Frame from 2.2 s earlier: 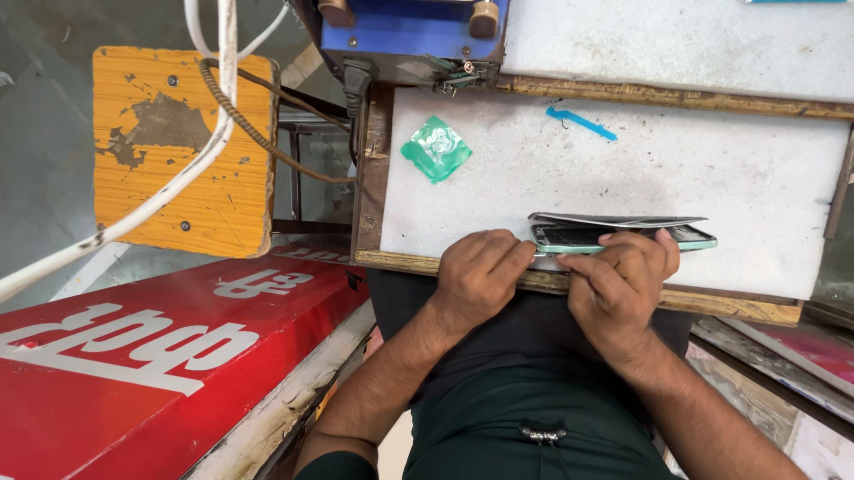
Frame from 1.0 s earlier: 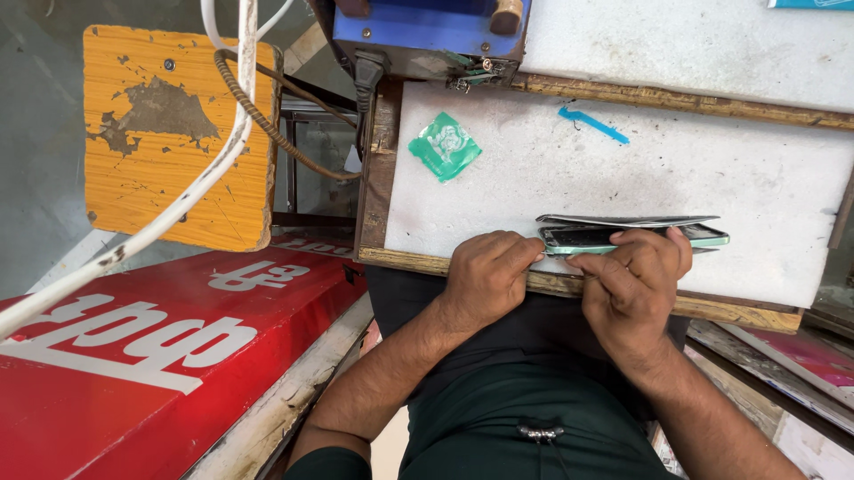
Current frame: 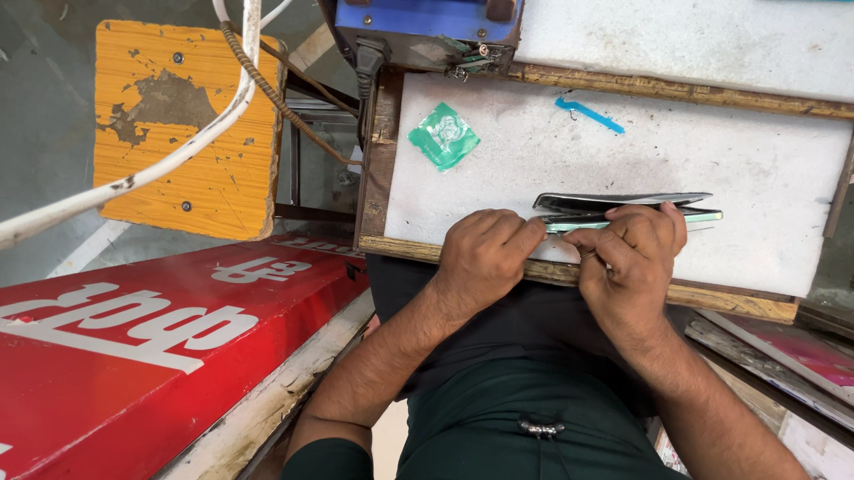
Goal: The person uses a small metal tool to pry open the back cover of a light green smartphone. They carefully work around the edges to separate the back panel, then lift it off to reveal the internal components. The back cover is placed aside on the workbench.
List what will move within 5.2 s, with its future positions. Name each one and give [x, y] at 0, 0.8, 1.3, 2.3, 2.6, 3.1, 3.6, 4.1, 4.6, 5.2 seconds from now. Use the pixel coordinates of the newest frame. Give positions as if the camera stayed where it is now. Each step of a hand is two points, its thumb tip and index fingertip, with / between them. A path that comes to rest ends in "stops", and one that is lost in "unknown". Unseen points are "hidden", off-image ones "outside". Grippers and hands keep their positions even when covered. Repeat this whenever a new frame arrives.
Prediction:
light green smartphone body: [627, 216] [624, 219] [622, 224] [625, 222] [626, 222] [617, 183] [604, 187] [611, 184] [601, 192] [579, 254]
light green phone back cover: hidden hidden hidden hidden hidden [618, 202] [600, 187] [611, 183] [613, 190] [587, 258]
small flat metal pry blade: [548, 233] [545, 233] [543, 239] [544, 240] [544, 241] [521, 197] [470, 171] [470, 180] stops
left hand: [536, 228]/[535, 227] [529, 238]/[530, 237] [534, 244]/[531, 241] [538, 246]/[530, 248] [538, 246]/[531, 248] [518, 203]/[517, 197] [472, 180]/[462, 171] [507, 213]/[496, 188] [594, 227]/[528, 143] [557, 301]/[589, 193]
right hand: [591, 239]/[570, 243] [582, 237]/[574, 243] [589, 244]/[571, 248] [589, 245]/[572, 249] [587, 247]/[572, 250] [578, 209]/[573, 201] [579, 214]/[565, 164] [591, 221]/[588, 158] [614, 206]/[621, 142] [593, 304]/[647, 232]

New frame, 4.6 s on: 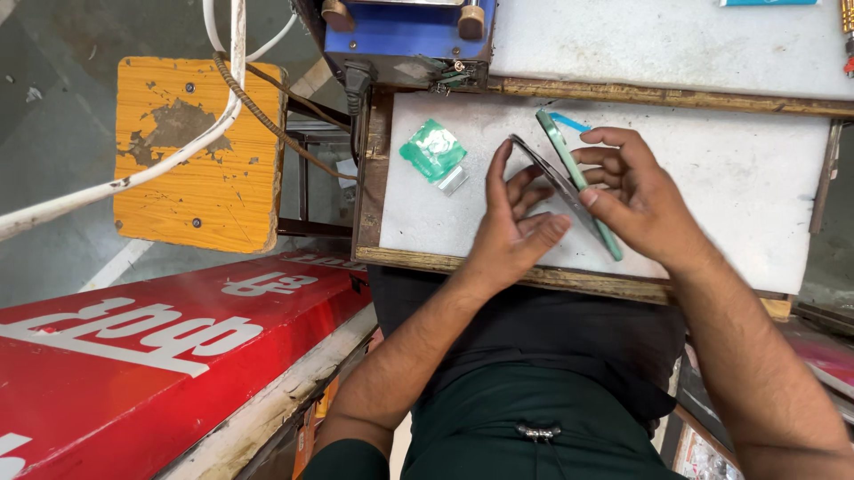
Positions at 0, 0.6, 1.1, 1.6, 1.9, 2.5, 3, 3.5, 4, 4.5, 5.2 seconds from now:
light green smartphone body: [571, 187] [547, 244] [540, 267] [559, 236] [562, 234] [560, 242] [563, 239] [551, 208] [527, 206] [519, 207] [564, 249]
light green phone back cover: [582, 184] [555, 247] [547, 272] [578, 238] [573, 233] [570, 236] [573, 234] [553, 196] [534, 186] [522, 186] [607, 212]
left hand: [563, 219]/[503, 145] [529, 289]/[560, 188] [505, 316]/[554, 221] [565, 292]/[533, 159] [574, 285]/[533, 163] [570, 285]/[539, 166] [573, 285]/[541, 164] [569, 253]/[536, 142] [557, 244]/[521, 156] [553, 248]/[503, 162] [567, 232]/[561, 160]
right hand: [583, 199]/[588, 139] [560, 290]/[603, 218] [571, 325]/[605, 268] [561, 270]/[591, 185] [577, 236]/[580, 175] [577, 236]/[573, 183] [579, 232]/[578, 183] [570, 217]/[562, 181] [543, 207]/[551, 186] [539, 207]/[541, 192] [598, 209]/[598, 197]

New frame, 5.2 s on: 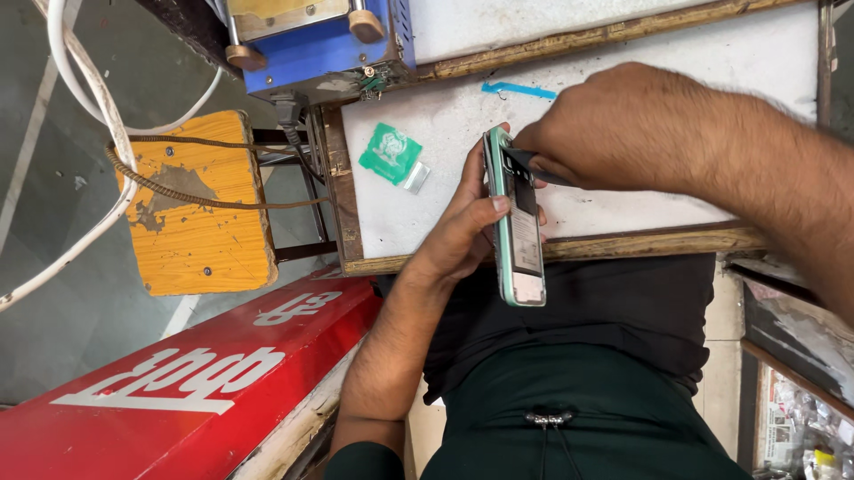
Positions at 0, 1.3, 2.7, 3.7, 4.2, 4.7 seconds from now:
light green smartphone body: [516, 217] [475, 187] [467, 225] [457, 231] stops
light green phone back cover: [547, 171] [544, 172] [543, 163] [549, 159] [552, 156] [555, 154]
left hand: [505, 202]/[501, 126] [493, 228]/[477, 141] [519, 232]/[458, 176] [511, 241]/[449, 182] stops
right hand: [533, 171]/[538, 156] [528, 75]/[511, 115] [513, 183]/[512, 180] [516, 183]/[518, 180] [516, 184]/[516, 181] [518, 181]/[520, 174]

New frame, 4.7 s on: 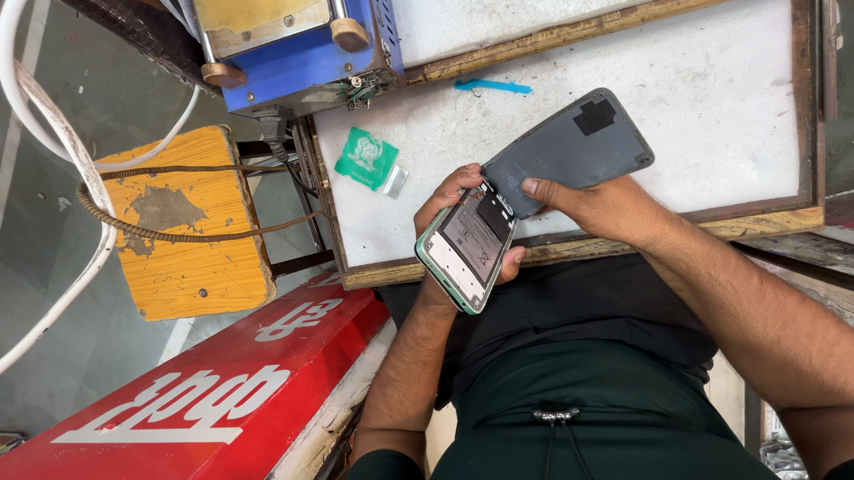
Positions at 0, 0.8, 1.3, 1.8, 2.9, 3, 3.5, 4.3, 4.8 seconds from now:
light green smartphone body: [468, 247] [466, 248] [463, 248] [460, 248] [451, 252] [446, 258] [431, 280] [435, 299] [437, 287]
light green phone back cover: [566, 152] [568, 146] [569, 145] [571, 141] [588, 138] [589, 140] [587, 152] [595, 165] [618, 144]
left hand: [521, 247]/[460, 195] [522, 251]/[456, 198] [519, 253]/[454, 197] [515, 257]/[450, 191] [507, 276]/[433, 205] [501, 282]/[428, 210] [497, 309]/[420, 230] [505, 341]/[426, 250] [497, 334]/[431, 238]
right hand: [529, 183]/[528, 174] [533, 182]/[530, 175] [534, 180]/[527, 172] [535, 177]/[531, 166] [555, 169]/[535, 166] [557, 172]/[536, 169] [563, 182]/[534, 177] [581, 193]/[542, 195] [593, 183]/[564, 183]

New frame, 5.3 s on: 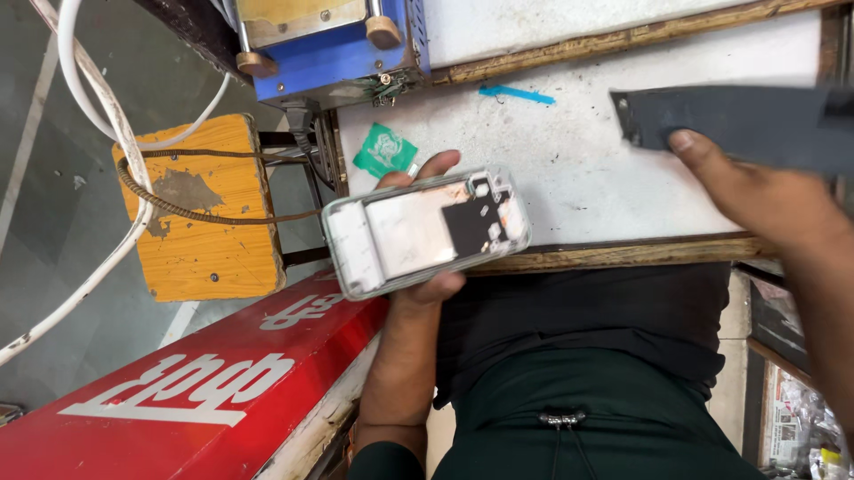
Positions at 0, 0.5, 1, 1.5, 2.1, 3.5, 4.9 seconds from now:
light green smartphone body: [426, 231] [466, 176] [469, 175] [496, 206] [486, 198] [486, 198] [533, 190]
light green phone back cover: [741, 125] [629, 156] [629, 150] [636, 155] [593, 186] [570, 287] [672, 142]
left hand: [456, 280]/[407, 179] [485, 218]/[435, 135] [401, 212]/[428, 152] [449, 204]/[446, 179] [573, 185]/[546, 139] [561, 225]/[579, 248] [513, 236]/[520, 172]
right hand: [675, 139]/[679, 122] [688, 138]/[658, 97] [590, 214]/[596, 155] [655, 96]/[659, 72] [679, 135]/[672, 131] [595, 289]/[576, 289] [738, 94]/[734, 117]

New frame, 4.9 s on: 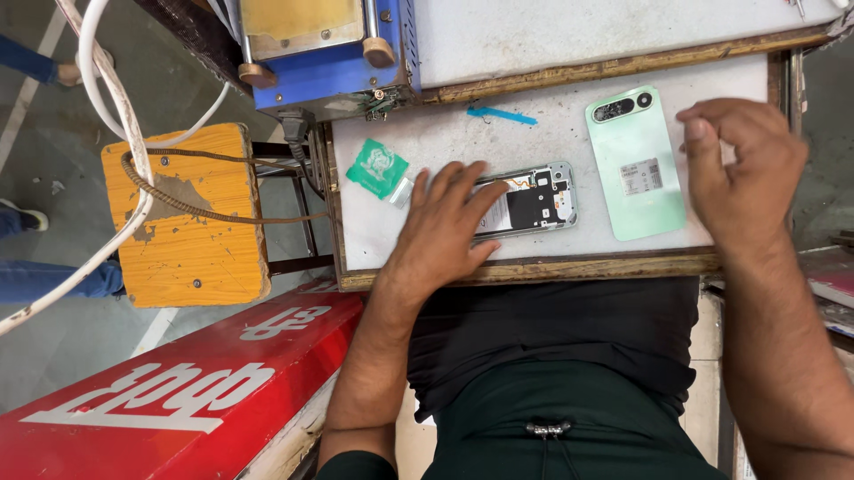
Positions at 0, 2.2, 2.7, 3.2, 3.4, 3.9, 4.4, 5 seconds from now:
red-handled screwdriver: hidden hidden hidden hidden [478, 249] [406, 182] [419, 164] [438, 163]
left hand: [491, 246]/[498, 186] [490, 230]/[471, 197] [481, 225]/[469, 200] [419, 217]/[426, 220] [471, 255]/[466, 232] [426, 179]/[387, 151] [440, 162]/[412, 131] [454, 164]/[439, 135]

